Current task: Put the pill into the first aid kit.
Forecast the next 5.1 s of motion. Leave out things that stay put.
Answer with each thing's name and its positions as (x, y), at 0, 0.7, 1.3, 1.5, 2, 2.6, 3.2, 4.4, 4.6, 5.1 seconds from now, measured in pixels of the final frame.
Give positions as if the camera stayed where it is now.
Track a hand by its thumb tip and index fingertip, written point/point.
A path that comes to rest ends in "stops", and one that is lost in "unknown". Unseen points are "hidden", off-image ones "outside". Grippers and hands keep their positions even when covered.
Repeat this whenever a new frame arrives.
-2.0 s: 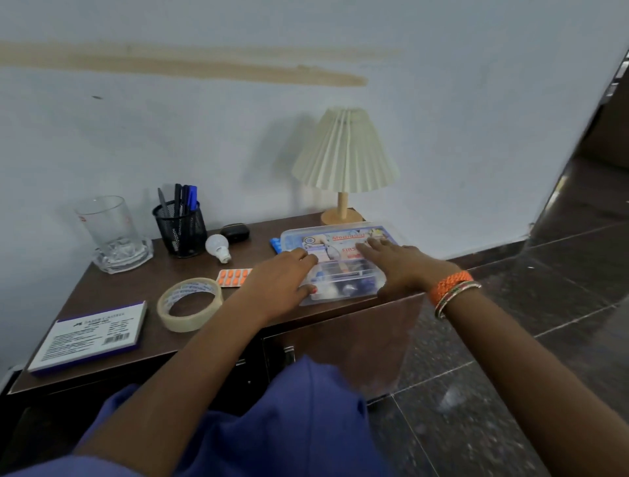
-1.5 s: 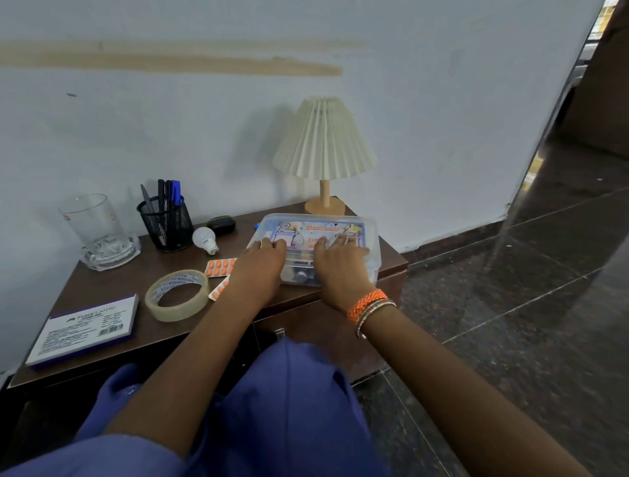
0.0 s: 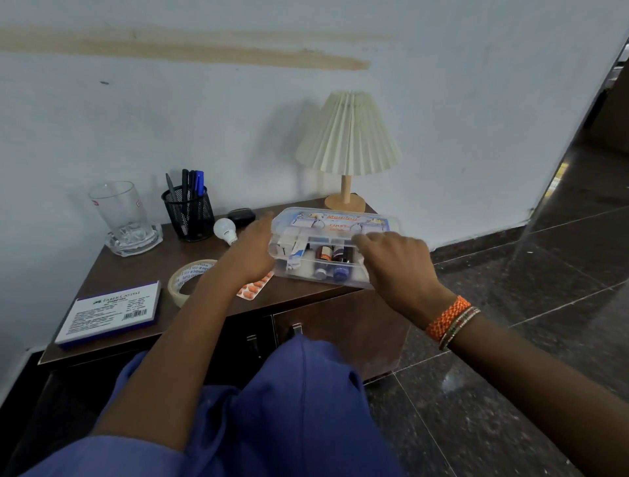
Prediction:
blue pill blister pack: (285, 220) (285, 220) (285, 220) (285, 220) (285, 220) (285, 220) hidden (229, 202) (236, 206) (288, 215)
left hand: (274, 253)/(280, 222) (289, 261)/(311, 253) (269, 244)/(288, 233) (279, 246)/(294, 237) (308, 264)/(303, 275) (234, 225)/(248, 218) (225, 225)/(231, 211) (198, 186)/(214, 194) (221, 205)/(220, 193) (272, 213)/(267, 202)
right hand: (377, 266)/(366, 252) (387, 169)/(381, 140) (380, 177)/(366, 150) (377, 167)/(363, 150) (381, 143)/(375, 138) (276, 160)/(266, 158) (263, 211)/(260, 204) (254, 190)/(234, 191) (258, 198)/(239, 191) (292, 210)/(293, 193)

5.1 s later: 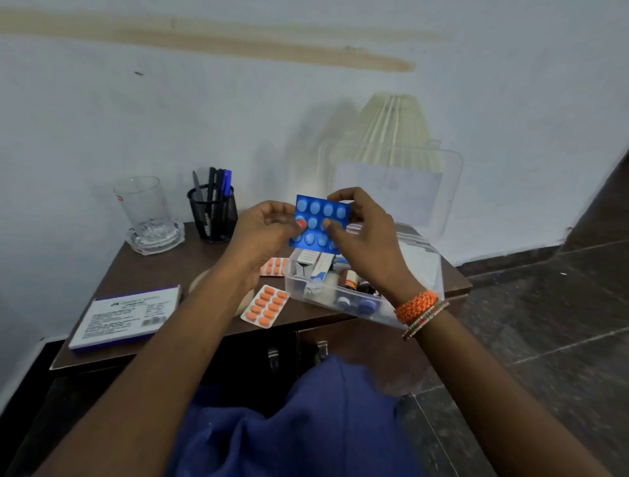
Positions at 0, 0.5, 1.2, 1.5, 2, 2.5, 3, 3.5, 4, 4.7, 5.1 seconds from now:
blue pill blister pack: (320, 224) (411, 284) stops
orange pill blister pack: (275, 267) (275, 267) (275, 267) (275, 267) (260, 262) (263, 224) (344, 228) (375, 231) (416, 282) (406, 298) (406, 298)
left hand: (305, 221)/(299, 209) (360, 277)/(371, 258) (352, 263)/(354, 247) (246, 249)/(259, 236) (229, 260)/(237, 236) (255, 223)/(269, 207) (331, 237)/(335, 208) (356, 237)/(356, 230) (363, 261)/(369, 258) (308, 251)/(316, 250) (232, 253)/(242, 253)
right hand: (328, 220)/(331, 202) (417, 251)/(415, 257) (378, 247)/(378, 248) (288, 244)/(286, 239) (272, 261)/(273, 250) (282, 224)/(269, 210) (358, 218)/(380, 204) (369, 227)/(383, 199) (417, 268)/(410, 267) (392, 247)/(383, 250) (253, 330)/(266, 295)

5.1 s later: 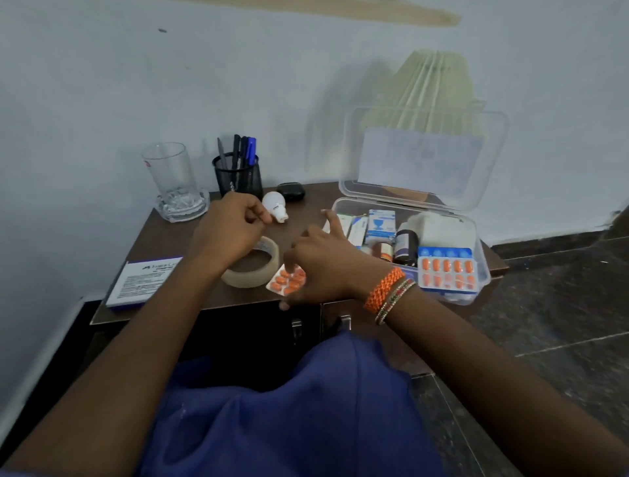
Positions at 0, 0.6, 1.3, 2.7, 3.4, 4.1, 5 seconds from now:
orange pill blister pack: (287, 280) (277, 224) (344, 220) (479, 277) (483, 273) stops
left hand: (261, 223)/(271, 224) (262, 178)/(274, 206) (328, 219)/(320, 206) (409, 263)/(425, 263) (386, 228)/(391, 228) (390, 197)/(399, 190) (304, 243)/(334, 235)
right hand: (280, 301)/(293, 268) (285, 225)/(284, 219) (360, 225)/(348, 206) (467, 257)/(455, 263) (495, 195)/(487, 182) (493, 137)/(486, 130) (437, 284)/(442, 266)

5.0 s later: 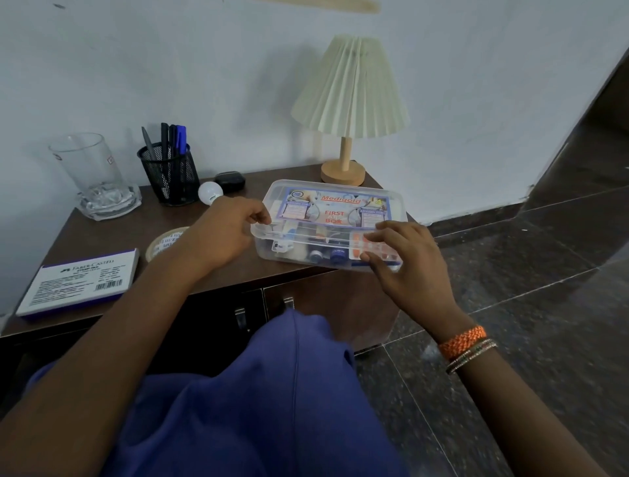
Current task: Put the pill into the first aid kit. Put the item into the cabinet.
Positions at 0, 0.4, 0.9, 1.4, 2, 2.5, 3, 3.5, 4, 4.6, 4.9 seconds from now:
clear plastic first aid box: (332, 223) (332, 223) (329, 215) (328, 214) (329, 211) (331, 212) (351, 203) (358, 200) (362, 209) stops
brown cabinet door, right-hinged: (342, 310) (342, 310) (342, 310) (342, 310) (342, 310) (342, 310) (342, 310) (342, 310) (342, 310) (356, 313) (354, 323)
left hand: (235, 227)/(267, 218) (236, 226)/(270, 219) (258, 244)/(275, 214) (253, 238)/(274, 209) (228, 229)/(264, 209) (230, 231)/(265, 207) (281, 244)/(304, 207) (291, 231)/(315, 209) (281, 265)/(292, 264) (278, 275)/(286, 268) (281, 318)/(282, 297)
right hand: (365, 256)/(369, 238) (375, 263)/(373, 236) (394, 247)/(387, 219) (373, 240)/(373, 217) (273, 222)/(274, 204) (281, 230)/(272, 204) (322, 231)/(308, 206) (336, 228)/(317, 202) (300, 298)/(309, 311) (295, 317)/(291, 322) (299, 331)/(299, 338)

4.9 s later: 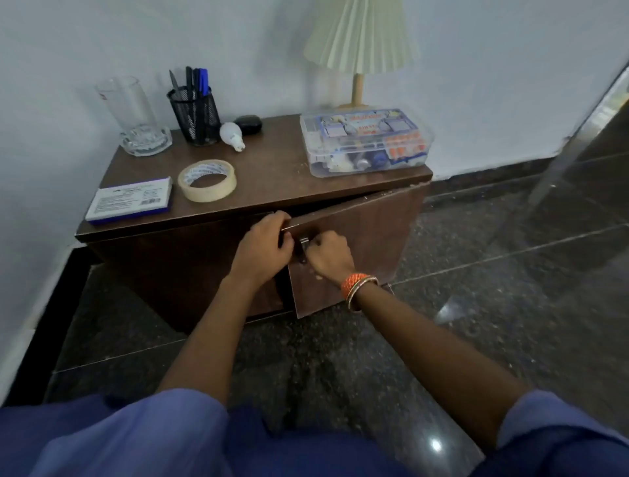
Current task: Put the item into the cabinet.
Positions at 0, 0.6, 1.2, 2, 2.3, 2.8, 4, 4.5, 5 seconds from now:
brown cabinet door, right-hinged: (356, 246) (360, 265) (441, 291) (467, 295) (437, 252) stops
brown cabinet door, left-hinged: (192, 277) (192, 277) (192, 277) (192, 277) (202, 273) (213, 282) (205, 323) (147, 356) (101, 363)
left hand: (290, 233)/(292, 218) (300, 240)/(308, 248) (374, 269)/(407, 226) (350, 256)/(367, 228) (280, 246)/(283, 226) (208, 242)/(163, 250) (204, 311)/(140, 288) (111, 368)/(100, 316) (7, 378)/(9, 342)
right hand: (305, 245)/(307, 254) (337, 216)/(400, 215) (432, 266)/(421, 243) (423, 244)/(442, 195) (290, 238)/(296, 217) (289, 255)/(272, 245) (168, 280)/(119, 266) (106, 328)/(85, 290) (48, 343)/(51, 295)

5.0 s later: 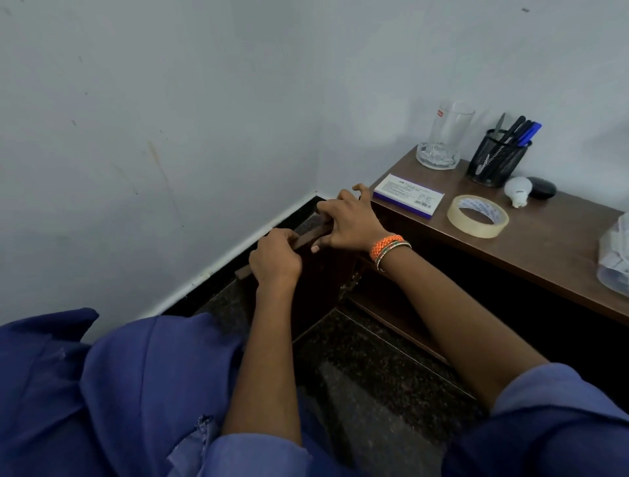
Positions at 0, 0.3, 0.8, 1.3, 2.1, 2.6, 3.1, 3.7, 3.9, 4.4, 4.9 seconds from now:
clear plastic first aid box: (617, 254) (617, 254) (617, 254) (617, 254) outside outside outside (527, 379) (525, 378) (554, 355) (569, 345)
brown cabinet door, left-hinged: (300, 280) (302, 281) (319, 244) stops
left hand: (287, 253)/(297, 234) (293, 252)/(300, 234) (454, 234)/(449, 206) (621, 295)/(606, 249) (619, 242)/(605, 240) (587, 235)/(603, 228) (515, 296)/(515, 265) (451, 347)/(454, 348) (455, 353)/(454, 346) (482, 340)/(480, 319) (503, 335)/(489, 314)
right hand: (309, 249)/(328, 223) (317, 244)/(323, 222) (527, 230)/(561, 206) outside outside outside outside (600, 436)/(584, 408) (589, 437)/(586, 419) (598, 407)/(613, 392) (544, 375)/(538, 333)

